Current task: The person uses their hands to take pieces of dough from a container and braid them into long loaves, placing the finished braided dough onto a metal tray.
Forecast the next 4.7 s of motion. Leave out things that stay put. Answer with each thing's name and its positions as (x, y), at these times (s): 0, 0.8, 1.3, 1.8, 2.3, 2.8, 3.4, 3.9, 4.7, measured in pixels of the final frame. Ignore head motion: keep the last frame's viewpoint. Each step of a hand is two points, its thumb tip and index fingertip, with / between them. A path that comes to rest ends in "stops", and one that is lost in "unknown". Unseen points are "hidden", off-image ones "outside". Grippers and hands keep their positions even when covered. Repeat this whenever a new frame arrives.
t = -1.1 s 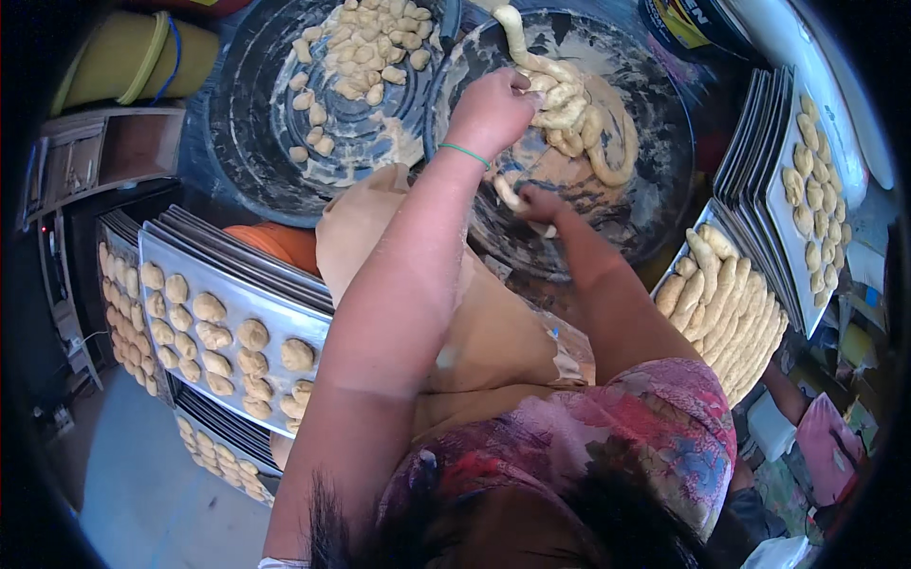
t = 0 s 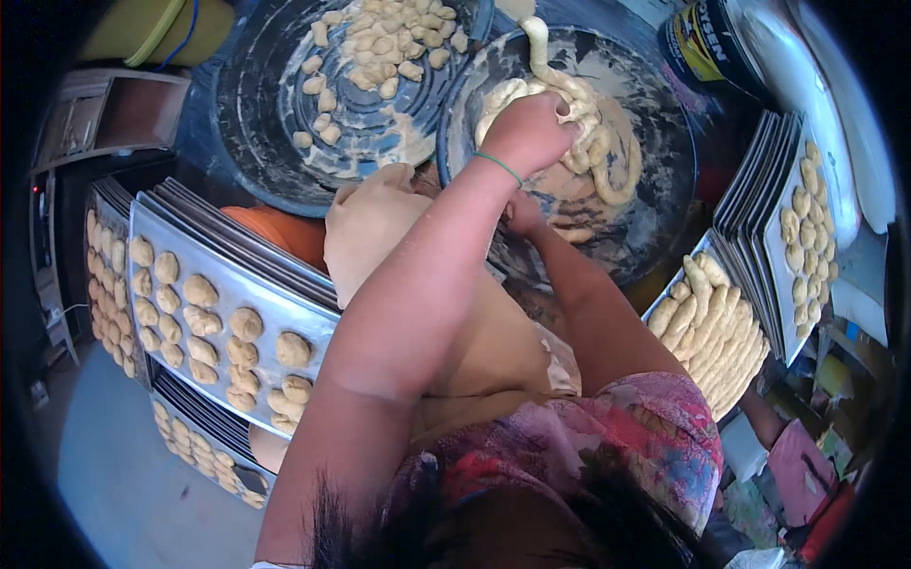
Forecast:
crumb-coated dough log: (548, 228) (509, 201) (529, 220) (513, 219) (566, 237) (689, 400) stops
left hand: (578, 128)/(562, 112) (581, 127)/(563, 109) (583, 133)/(567, 111) (595, 140)/(571, 118) (590, 113)/(590, 115) (666, 376)/(662, 361) (660, 333)/(668, 317) (552, 139)/(533, 115) (558, 105)/(545, 99)
right hand: (504, 204)/(498, 189) (513, 212)/(515, 200) (484, 188)/(502, 172) (499, 193)/(498, 195) (548, 273)/(550, 241) (709, 409)/(717, 388) (730, 375)/(745, 361) (568, 147)/(576, 133) (627, 118)/(630, 119)

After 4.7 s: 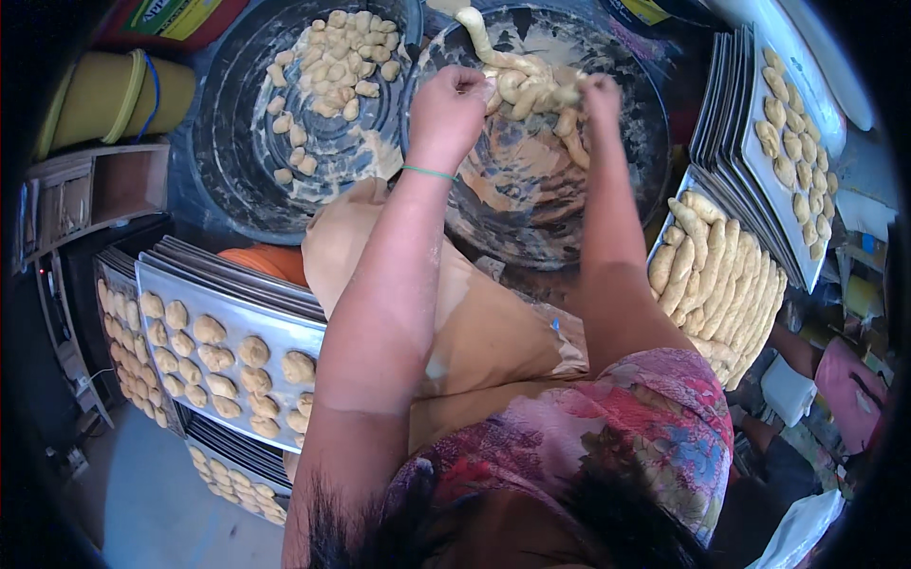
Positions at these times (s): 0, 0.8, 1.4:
curved dough rope: (574, 142) (559, 172) (523, 150)
short pale dough piece: (571, 91) (564, 21) (564, 21)
left hand: (490, 80)/(479, 79) (517, 91)/(505, 88) (536, 77)/(522, 61)
right hand: (581, 80)/(584, 80) (488, 190)/(483, 175) (520, 104)/(491, 126)

